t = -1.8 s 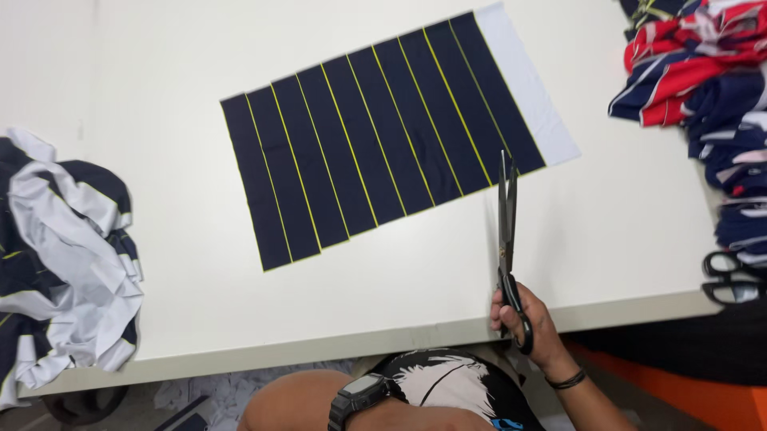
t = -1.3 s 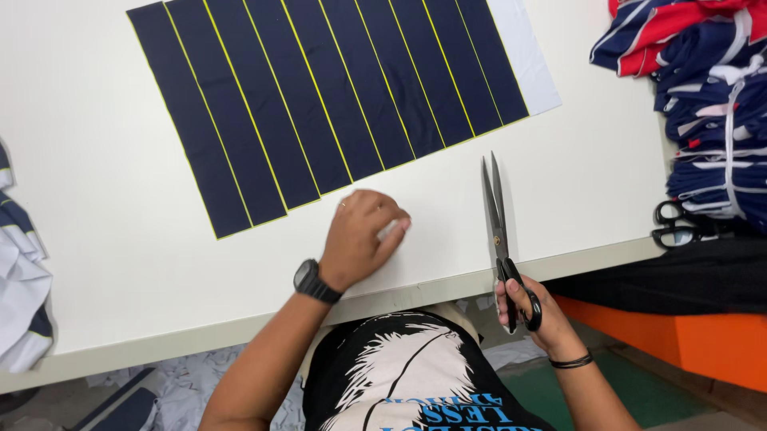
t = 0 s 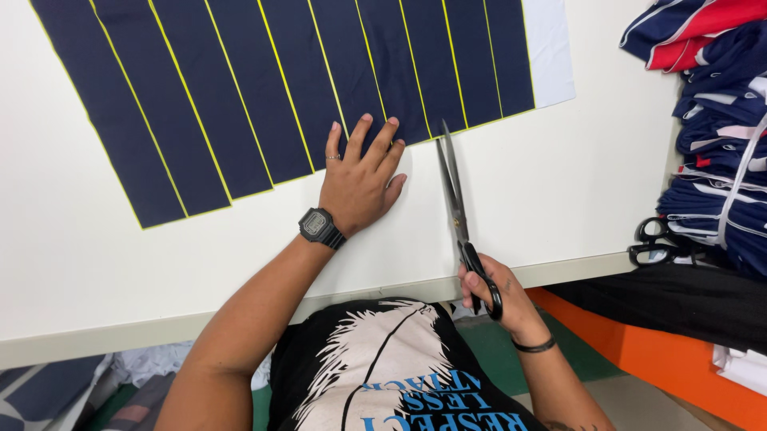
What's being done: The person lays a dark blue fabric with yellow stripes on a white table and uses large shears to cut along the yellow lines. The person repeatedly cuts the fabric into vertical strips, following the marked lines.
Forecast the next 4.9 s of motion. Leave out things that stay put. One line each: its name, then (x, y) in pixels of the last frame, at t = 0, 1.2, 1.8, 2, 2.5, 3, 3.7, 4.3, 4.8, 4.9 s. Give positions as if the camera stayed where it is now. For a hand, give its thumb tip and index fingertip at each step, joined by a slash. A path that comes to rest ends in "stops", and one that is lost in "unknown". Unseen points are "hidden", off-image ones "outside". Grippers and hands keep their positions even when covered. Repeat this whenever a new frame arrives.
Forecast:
large black-handled shears: (460, 225) (446, 199) (444, 202) (444, 201) (439, 174) (440, 171) (441, 169) (438, 142) stops
left hand: (401, 177)/(399, 143) (401, 178)/(399, 144) (401, 177)/(398, 145) (401, 176)/(397, 145) (402, 178)/(398, 147) (403, 178)/(399, 146) (404, 177)/(400, 146) (404, 176)/(400, 145) (403, 168)/(399, 138) (408, 139)/(400, 110)
right hand: (467, 273)/(460, 277) (453, 247)/(451, 257) (443, 245)/(450, 260) (445, 244)/(449, 259) (447, 217)/(443, 235) (445, 214)/(449, 235) (446, 208)/(447, 231) (444, 183)/(445, 208) stops

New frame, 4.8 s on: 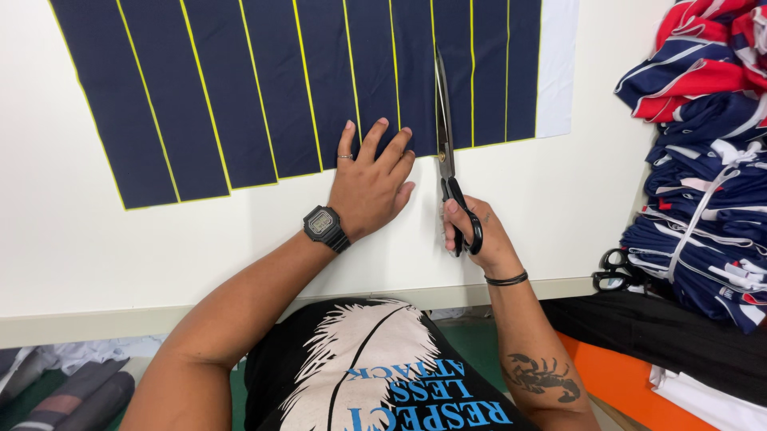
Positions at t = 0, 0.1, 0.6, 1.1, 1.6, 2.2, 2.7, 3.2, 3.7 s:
large black-handled shears: (445, 157) (443, 158) (442, 133) (442, 125) (444, 116) (443, 100) (442, 75) (441, 70) (439, 53)
left hand: (412, 181)/(411, 150) (421, 153)/(418, 124) (421, 96)/(416, 66) (422, 93)/(415, 66) (422, 95)/(414, 69) (425, 93)/(416, 67) (424, 92)/(415, 65) (423, 90)/(414, 64) outside
right hand: (447, 199)/(446, 221) (450, 197)/(444, 219) (448, 172)/(440, 198) (443, 165)/(443, 193) (451, 155)/(444, 184) (444, 139)/(447, 168) (449, 110)/(444, 146) (441, 106)/(445, 139) (446, 85)/(440, 125)

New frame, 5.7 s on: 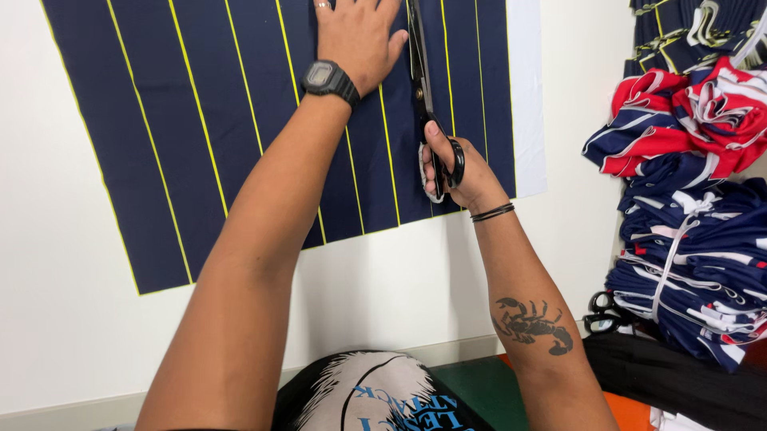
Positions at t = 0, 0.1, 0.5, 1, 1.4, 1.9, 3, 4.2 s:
large black-handled shears: (422, 95) (422, 91) (417, 71) (415, 69) (417, 59) (447, 162) (458, 267) (458, 253)
right hand: (429, 119)/(425, 158) (429, 116)/(426, 155) (424, 97)/(422, 138) (420, 95)/(421, 136) (423, 82)/(423, 126) (461, 216)/(444, 231) (470, 307)/(457, 318) (467, 287)/(458, 304)

